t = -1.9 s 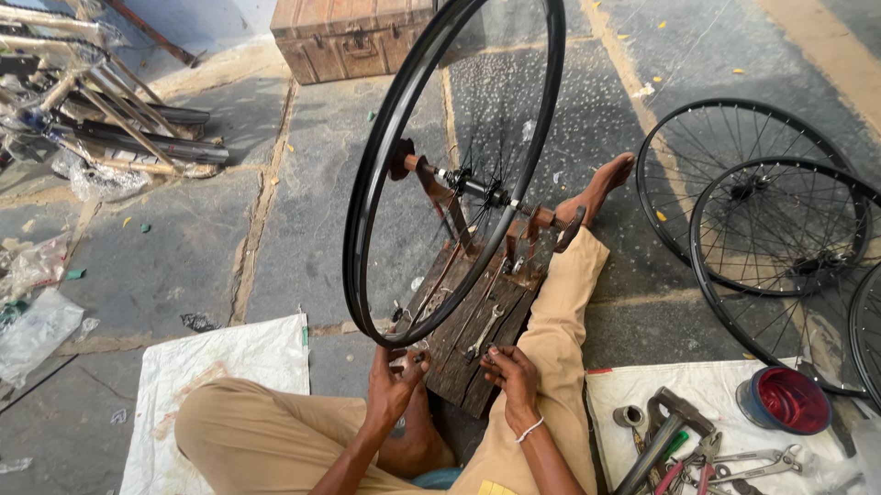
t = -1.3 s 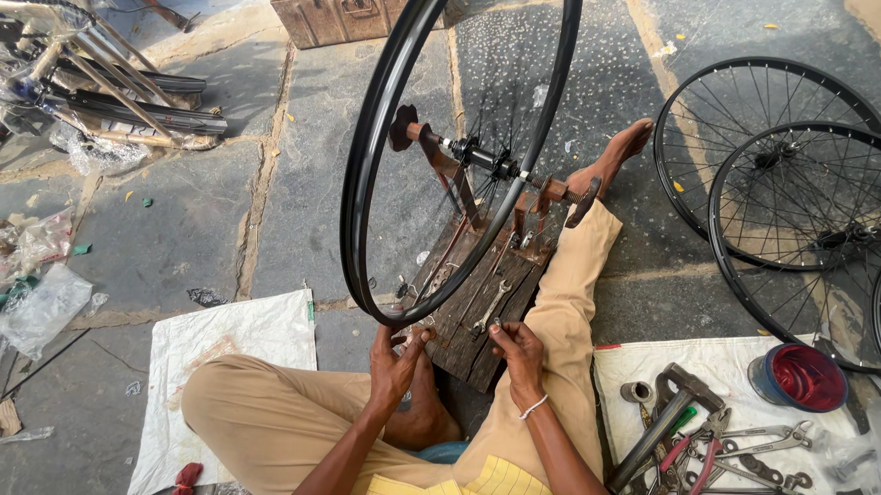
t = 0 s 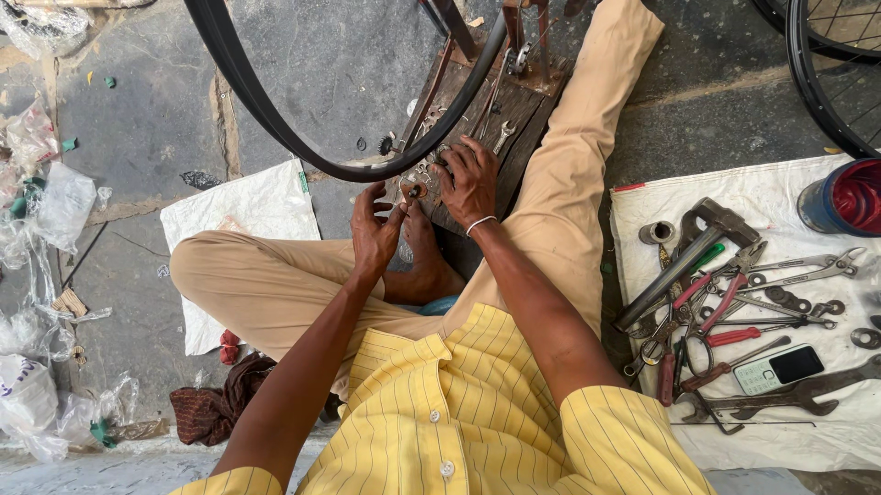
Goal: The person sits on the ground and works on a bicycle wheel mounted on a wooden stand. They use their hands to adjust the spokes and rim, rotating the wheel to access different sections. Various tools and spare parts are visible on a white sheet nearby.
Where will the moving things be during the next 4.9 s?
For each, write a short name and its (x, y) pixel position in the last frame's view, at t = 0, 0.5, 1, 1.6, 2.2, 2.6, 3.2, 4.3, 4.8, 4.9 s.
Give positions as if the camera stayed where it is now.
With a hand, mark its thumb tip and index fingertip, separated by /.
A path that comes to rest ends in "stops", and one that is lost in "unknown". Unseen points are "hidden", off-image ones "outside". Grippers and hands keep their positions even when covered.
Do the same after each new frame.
black spoked bicycle wheel: (355, 69) (355, 67) (355, 68) (351, 69) (350, 72) (350, 73) (350, 75) (352, 85) (358, 93) (358, 91)
left hand: (407, 205)/(383, 183) (406, 206)/(384, 184) (405, 207)/(383, 186) (404, 208)/(383, 186) (404, 207)/(382, 187) (403, 208)/(382, 187) (404, 209)/(383, 188) (383, 177)/(376, 167) (210, 33)/(203, 33) (225, 13)/(219, 11)

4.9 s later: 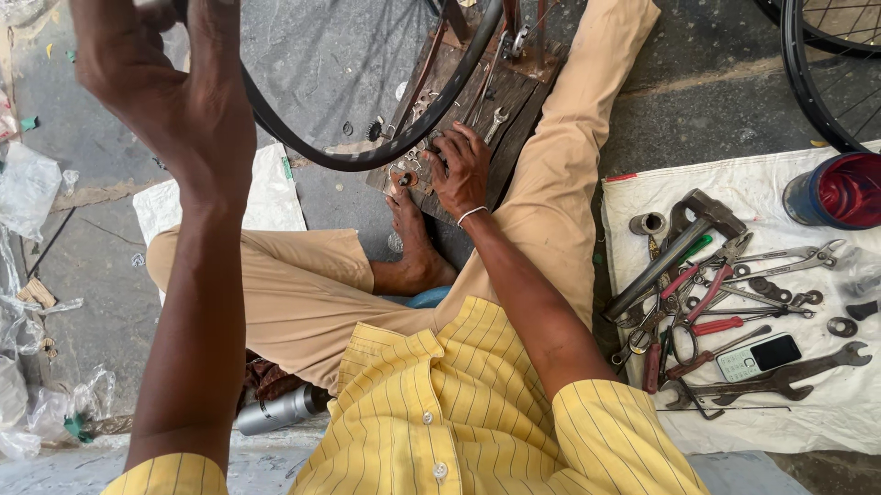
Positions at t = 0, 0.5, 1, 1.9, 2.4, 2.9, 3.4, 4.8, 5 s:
black spoked bicycle wheel: (355, 66) (344, 73) (342, 87) (351, 87) (333, 95) stops
left hand: outside (379, 178)/(336, 147) (368, 165)/(345, 144) (251, 60)/(218, 28) (376, 166)/(363, 152) (415, 157)/(402, 136) (385, 170)/(370, 152) (422, 154)/(403, 138) (425, 151)/(405, 135)

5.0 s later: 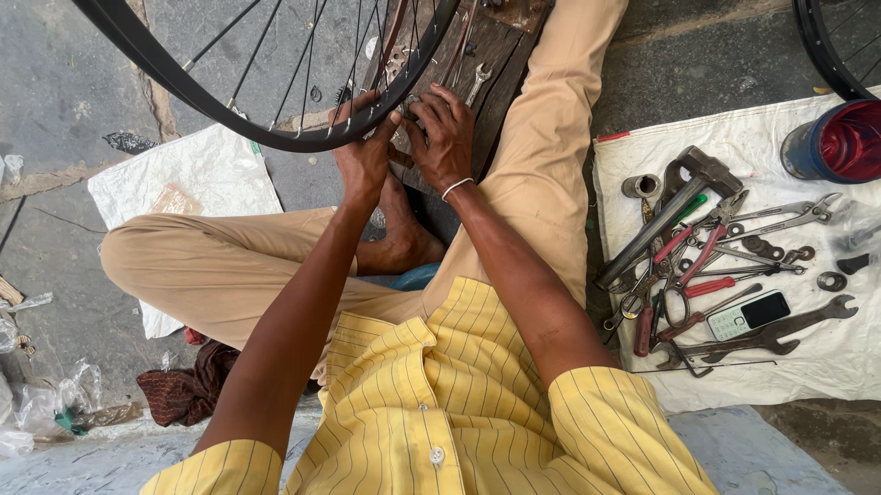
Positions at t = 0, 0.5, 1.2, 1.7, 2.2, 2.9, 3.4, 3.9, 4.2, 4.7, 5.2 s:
black spoked bicycle wheel: (282, 58) (286, 57) (289, 69) (282, 66) (286, 67) (282, 76) (283, 74) (288, 76) (314, 33) outside outside
small round metal spoke wrench: (409, 110) (412, 108) (411, 114) (410, 110) (409, 111) (409, 109) (409, 110) (419, 118) (360, 134) hidden hidden
left hand: (398, 116)/(376, 98) (373, 133)/(351, 117) (279, 134)/(254, 127) (354, 140)/(331, 126) (380, 127)/(358, 114) (270, 138)/(244, 129) (350, 141)/(325, 129) (361, 141)/(336, 129) (320, 174)/(267, 137) (185, 93)/(100, 4) (165, 71)/outside
right hand: (406, 120)/(413, 108) (406, 120)/(416, 110) (405, 121)/(415, 111) (404, 120)/(414, 109) (403, 122)/(413, 110) (404, 120)/(413, 109) (404, 120)/(415, 109) (413, 121)/(423, 111) (366, 164)/(378, 128) (190, 51)/outside (177, 24)/outside

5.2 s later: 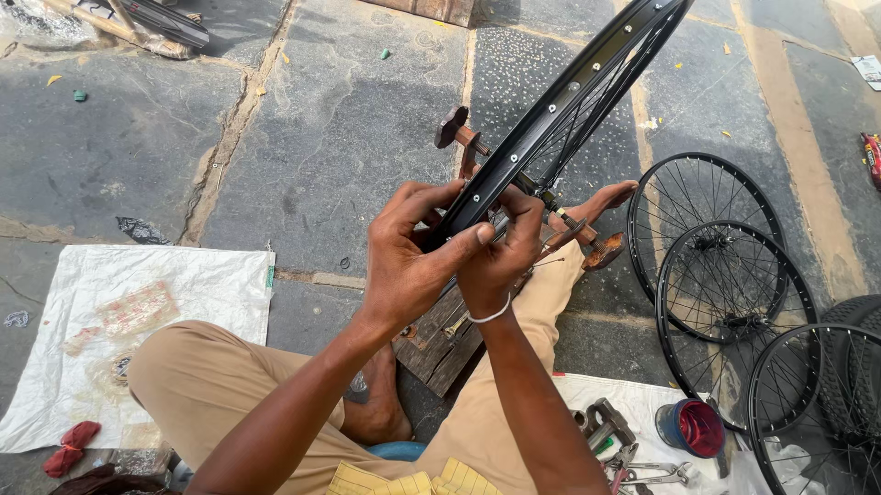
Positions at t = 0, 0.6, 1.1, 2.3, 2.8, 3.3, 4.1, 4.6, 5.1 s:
black spoked bicycle wheel: (537, 154) (540, 164) (551, 171) (345, 233) (352, 237) (342, 222) (392, 250) (385, 249) (433, 276)
small round metal spoke wrench: hidden hidden hidden (430, 305) (434, 297) (438, 288) stops
left hand: (488, 233)/(463, 185) (495, 235)/(480, 184) (527, 208)/(514, 145) (377, 333)/(376, 344) (386, 317)/(382, 327) (385, 319)/(379, 330) (413, 289)/(407, 271) (413, 291)/(406, 274) (400, 256)/(404, 244)
right hand: (467, 209)/(498, 193) (490, 219)/(490, 170) (500, 186)/(531, 157) (427, 306)/(435, 304) unknown

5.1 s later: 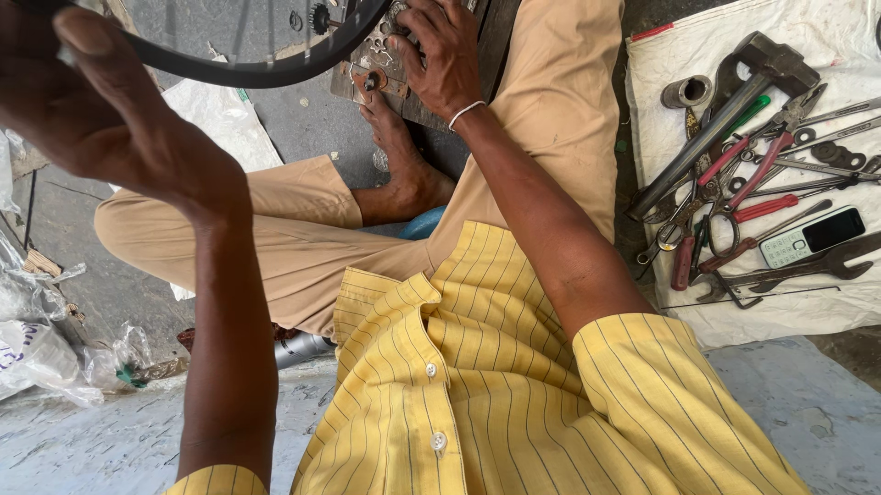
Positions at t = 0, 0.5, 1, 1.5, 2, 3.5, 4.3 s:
black spoked bicycle wheel: (227, 34) (205, 31) (201, 30) (199, 36) (210, 41) (200, 49) (204, 50)
left hand: (105, 52)/(76, 24) (245, 71)/(158, 41) (315, 94)/(212, 55) (267, 81)/(239, 55) (92, 83)/(57, 49) (213, 100)/(119, 72) (313, 100)/(289, 84)

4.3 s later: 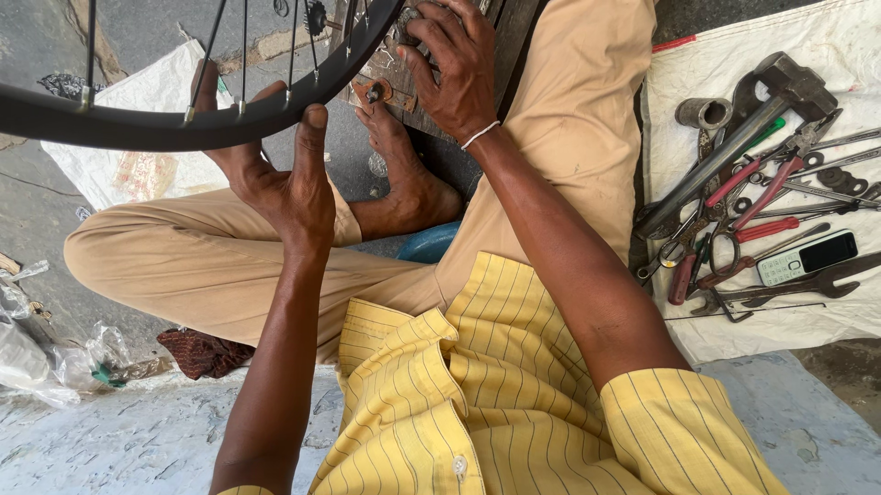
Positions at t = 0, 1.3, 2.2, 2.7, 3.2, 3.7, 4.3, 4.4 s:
black spoked bicycle wheel: (193, 66) (189, 71) (189, 66) (183, 70) (180, 73) (179, 74) (214, 95) (229, 74)
small round metal spoke wrench: (406, 29) (403, 29) (404, 29) (402, 29) (399, 29) (398, 31) (409, 63) (380, 92)
left hand: (319, 118)/(290, 100) (250, 139)/(198, 120) (360, 75)/(334, 67) (337, 103)/(305, 92) (287, 129)/(246, 117) (316, 115)/(282, 105) (278, 158)/(240, 139) (267, 170)/(192, 139)
right hand: (404, 48)/(410, 32) (400, 48)/(407, 32) (401, 48)/(408, 31) (400, 46)/(407, 31) (397, 47)/(404, 32) (396, 49)/(402, 34) (396, 90)/(403, 69) (385, 111)/(393, 81)

